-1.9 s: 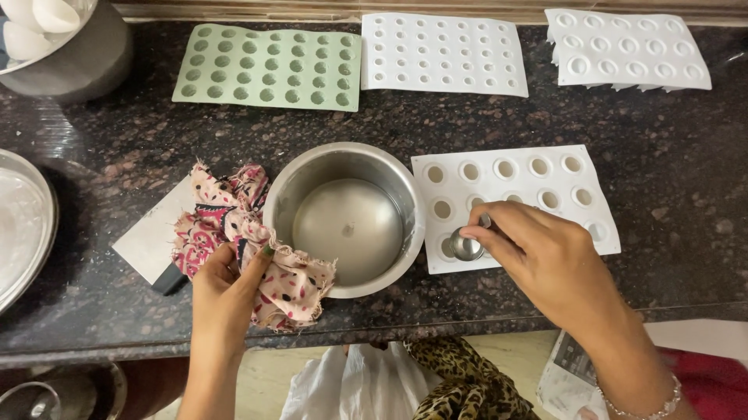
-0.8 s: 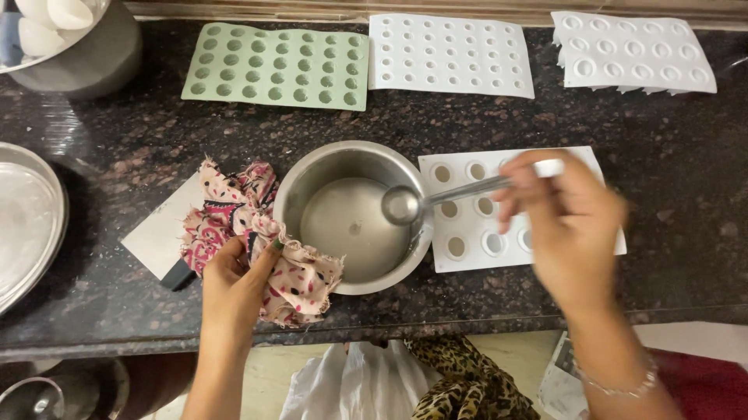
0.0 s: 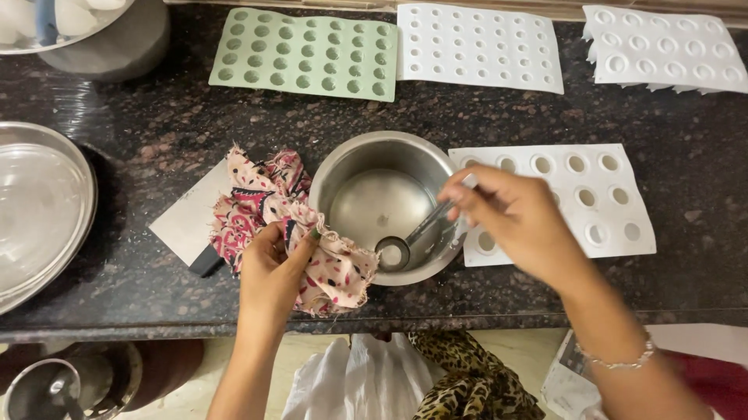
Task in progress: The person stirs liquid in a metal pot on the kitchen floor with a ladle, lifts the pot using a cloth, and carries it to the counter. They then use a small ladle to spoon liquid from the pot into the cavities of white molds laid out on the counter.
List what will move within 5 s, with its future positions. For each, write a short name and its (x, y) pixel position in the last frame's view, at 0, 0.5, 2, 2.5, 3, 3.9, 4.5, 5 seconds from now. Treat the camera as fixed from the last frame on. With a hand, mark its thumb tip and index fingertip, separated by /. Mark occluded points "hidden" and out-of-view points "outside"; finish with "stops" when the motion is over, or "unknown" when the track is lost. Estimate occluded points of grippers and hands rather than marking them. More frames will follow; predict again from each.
small steel ladle: (423, 226) (434, 195) (607, 203) (606, 230) (593, 236) (561, 240) (541, 253) (532, 261)
pink patterned cloth: (286, 229) (297, 230) stops
left hand: (311, 235)/(313, 227) (327, 234)/(322, 231) (317, 238)/(318, 231) (310, 236)/(310, 234) (309, 235)/(309, 230) (314, 235)/(314, 230) stops
right hand: (452, 196)/(441, 199) (458, 173)/(455, 169) (713, 167)/(682, 181) (664, 206)/(650, 206) (629, 230)/(628, 217) (564, 262)/(568, 244) (500, 300)/(491, 283) (488, 310)/(471, 300)

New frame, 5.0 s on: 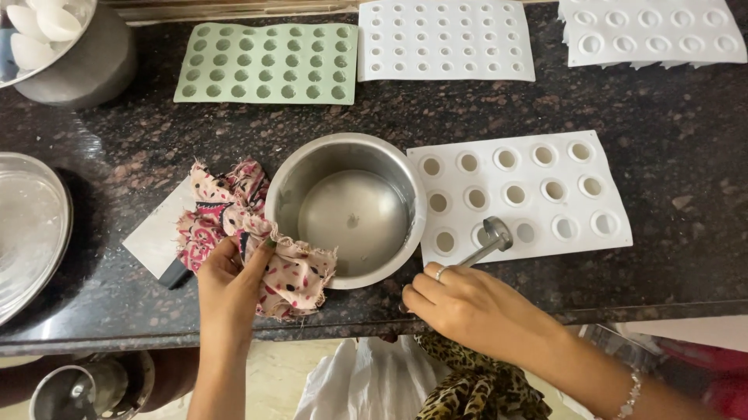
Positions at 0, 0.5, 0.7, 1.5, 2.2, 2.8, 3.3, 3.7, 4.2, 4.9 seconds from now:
small steel ladle: (479, 252) (497, 225) (544, 192) (375, 237) (431, 204) (463, 199) (559, 205) (550, 226) (531, 232) (516, 234)
left hand: (266, 241)/(268, 234) (264, 242)/(267, 236) (270, 244)/(269, 234) (287, 246)/(287, 235) (281, 242)/(281, 233) (274, 239)/(274, 231) (260, 243)/(261, 236) stops
right hand: (436, 305)/(417, 296) (490, 245)/(493, 239) (591, 190)/(584, 188) (391, 222)/(389, 216) (464, 170)/(458, 171) (509, 163)/(499, 165) (622, 171)/(608, 177) (592, 211)/(587, 202) (553, 225)/(558, 211) (533, 237)/(539, 221)

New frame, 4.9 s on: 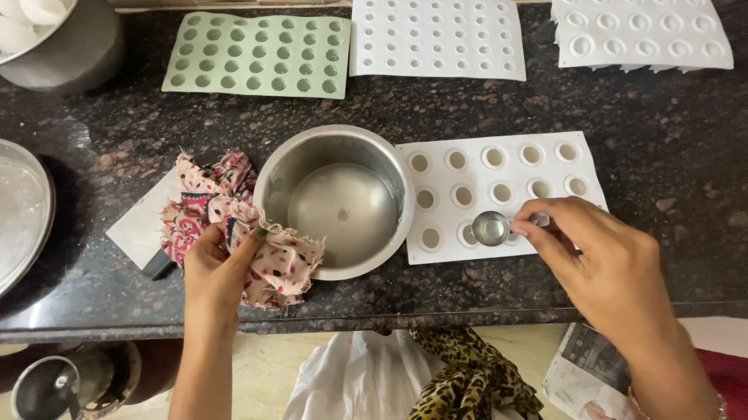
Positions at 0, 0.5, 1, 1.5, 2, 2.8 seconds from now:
small steel ladle: (506, 226) (492, 228) (480, 228) (545, 210) (387, 192) (395, 214)
left hand: (256, 231)/(255, 223) (259, 231)/(258, 222) (261, 231)/(262, 224) (264, 233)/(266, 229) (272, 234)/(271, 227) (278, 244)/(274, 238)
right hand: (522, 229)/(528, 213) (501, 237)/(511, 220) (486, 251)/(491, 232) (585, 192)/(585, 189) (414, 190)/(410, 180) (427, 186)/(418, 183)

